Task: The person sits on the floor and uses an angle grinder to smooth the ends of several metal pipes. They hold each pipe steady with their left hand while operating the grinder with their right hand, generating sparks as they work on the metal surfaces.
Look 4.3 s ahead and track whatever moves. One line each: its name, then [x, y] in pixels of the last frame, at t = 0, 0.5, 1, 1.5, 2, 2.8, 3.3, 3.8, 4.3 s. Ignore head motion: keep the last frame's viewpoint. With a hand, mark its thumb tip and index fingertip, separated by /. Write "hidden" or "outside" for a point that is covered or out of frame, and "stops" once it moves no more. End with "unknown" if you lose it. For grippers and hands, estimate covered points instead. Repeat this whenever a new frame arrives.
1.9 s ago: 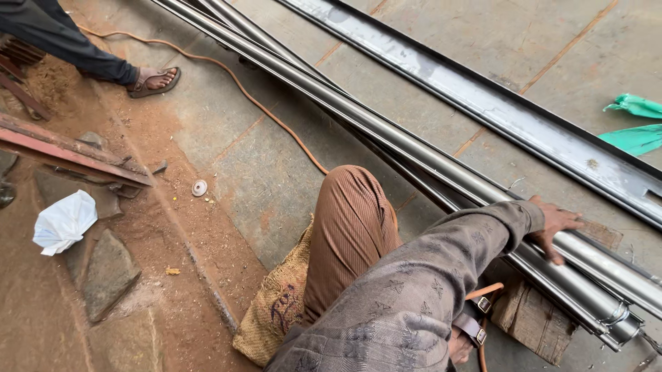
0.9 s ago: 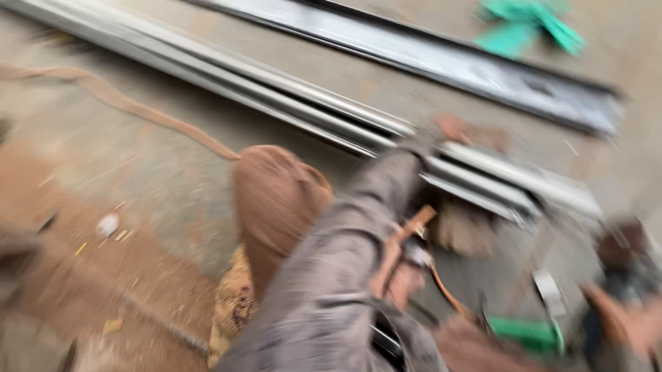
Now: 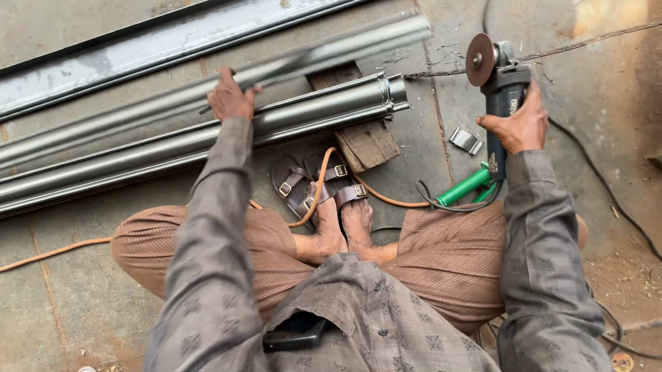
angle grinder: [504, 98] [508, 97] [509, 94] [508, 97] [491, 117] [499, 104] [495, 100] [490, 91] [487, 85]
long curved steel slat: [212, 93] [249, 67] stops
long curved steel slat: [202, 142] [203, 139] [202, 128] [237, 131] [247, 125] [254, 125] stops
thin flat metal file: [253, 83] [287, 123] [289, 110] [347, 107] [350, 97] stops
left hand: [263, 89]/[235, 76] [257, 154]/[244, 103] [252, 146]/[243, 102] [317, 124]/[313, 83] [324, 134]/[307, 89] stops
right hand: [480, 122]/[530, 82] [486, 120]/[540, 82] [490, 121]/[544, 78] [494, 124]/[544, 84] [474, 140]/[518, 104] [496, 134]/[523, 86] [504, 122]/[518, 77] [496, 117]/[515, 71] [492, 114]/[515, 66]

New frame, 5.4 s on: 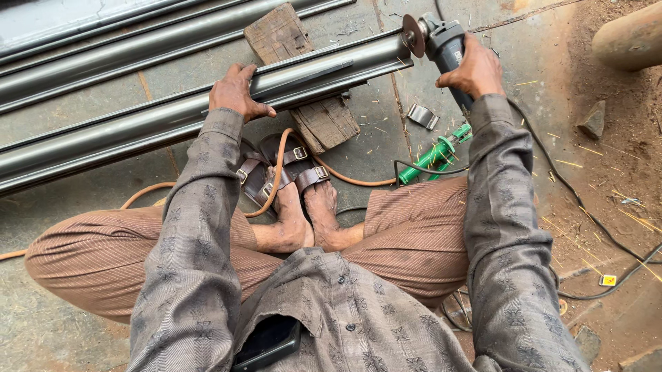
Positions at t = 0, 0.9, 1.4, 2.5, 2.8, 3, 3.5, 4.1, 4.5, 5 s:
angle grinder: [447, 52] [454, 69] [440, 99] [469, 93] [461, 91] [450, 90] [445, 86] [441, 90] [435, 92] [434, 91]
long curved steel slat: [202, 111] [205, 109] [201, 108] [184, 119] [195, 112] [200, 109] [210, 102] stops
thin flat metal file: [301, 80] [303, 80] [297, 88] [316, 84] [328, 75] stops
left hand: [276, 118]/[252, 67] [275, 115]/[253, 66] [278, 114]/[256, 68] [314, 93]/[307, 84] [326, 86]/[318, 75] [325, 83]/[321, 74] stops
right hand: [440, 85]/[465, 43] [449, 100]/[474, 53] [425, 123]/[450, 96] [446, 110]/[496, 82] [439, 110]/[480, 86] [430, 108]/[470, 81] [426, 107]/[469, 73] [425, 110]/[462, 75] [423, 114]/[458, 77] [421, 115]/[456, 78]

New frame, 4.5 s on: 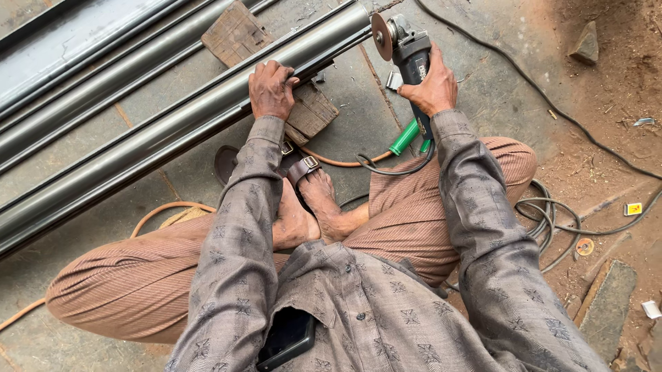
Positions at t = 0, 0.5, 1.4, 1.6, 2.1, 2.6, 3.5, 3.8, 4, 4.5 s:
thin flat metal file: [297, 68] [297, 69] [297, 68] [298, 66] [273, 36] [274, 59] [275, 67] stops
left hand: [299, 79]/[291, 71] [299, 80]/[292, 71] [300, 79]/[291, 69] [299, 78]/[292, 69] [277, 78]/[250, 69] [274, 100]/[234, 57] [272, 100]/[238, 63] stops

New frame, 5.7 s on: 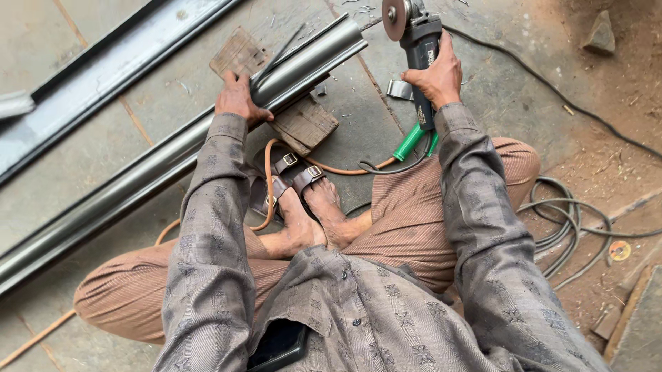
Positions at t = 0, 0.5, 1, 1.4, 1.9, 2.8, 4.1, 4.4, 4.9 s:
angle grinder: [420, 46] [421, 46] [413, 52] [399, 58] [405, 54] [402, 53] [398, 51] [395, 51] [402, 45]
long curved steel slat: [184, 150] [180, 152] [188, 165] [190, 163] [191, 162] [192, 158] [194, 153] stops
thin flat metal file: [271, 64] [264, 51] [271, 63] [290, 73] stops
left hand: [271, 118]/[245, 78] [270, 114]/[238, 74] [268, 98]/[256, 92] [285, 83]/[278, 79] [284, 85]/[280, 78] [280, 83]/[281, 74] [282, 77]/[281, 70] stops
right hand: [403, 74]/[437, 28] [408, 76]/[440, 26] [405, 81]/[432, 31] [398, 88]/[418, 38] [394, 84]/[424, 37] [389, 84]/[419, 36] [388, 80]/[414, 29] [388, 80]/[413, 28] [390, 77]/[420, 24]

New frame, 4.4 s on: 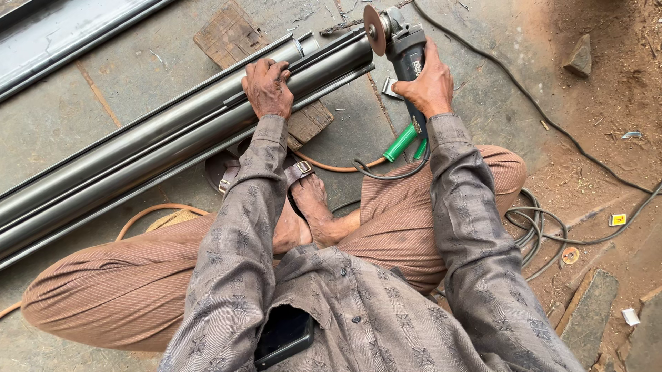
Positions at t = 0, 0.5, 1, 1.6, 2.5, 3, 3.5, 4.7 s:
angle grinder: [407, 56] [414, 51] [403, 56] [402, 58] [399, 60] outside [422, 39] [428, 33]
thin flat metal file: [293, 68] [292, 67] [293, 69] [291, 67] [293, 66] [282, 70] [246, 102] [247, 96]
left hand: [288, 71]/[287, 64] [287, 72]/[287, 64] [290, 73]/[289, 64] [289, 73]/[288, 63] [290, 71]/[289, 61] [269, 75]/[269, 75] [262, 140]/[240, 97] [261, 127]/[238, 91]
right hand: [396, 85]/[426, 34] [399, 81]/[433, 31] [397, 85]/[425, 34] [393, 86]/[425, 34] [390, 90]/[418, 40] [447, 19]/outside [412, 73]/[435, 20] [418, 64]/[437, 18]

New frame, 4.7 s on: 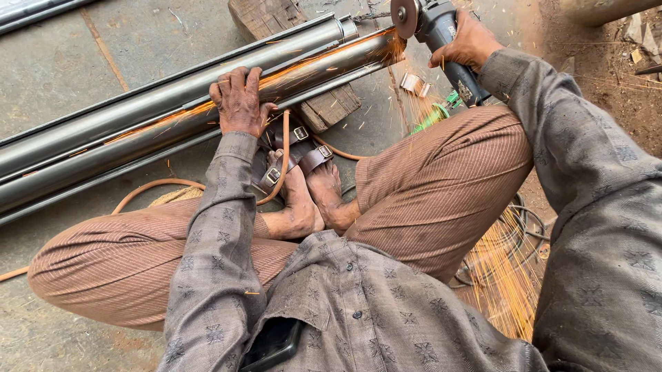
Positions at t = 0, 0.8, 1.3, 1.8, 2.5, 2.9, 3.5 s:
angle grinder: [443, 36] [468, 61] [472, 62] [476, 63] [444, 38] stops
long curved steel slat: [202, 122] [188, 125] [183, 126] [185, 123] [192, 127] [190, 125] [187, 124]
right hand: [432, 64]/[451, 23] [436, 53]/[440, 46] unknown

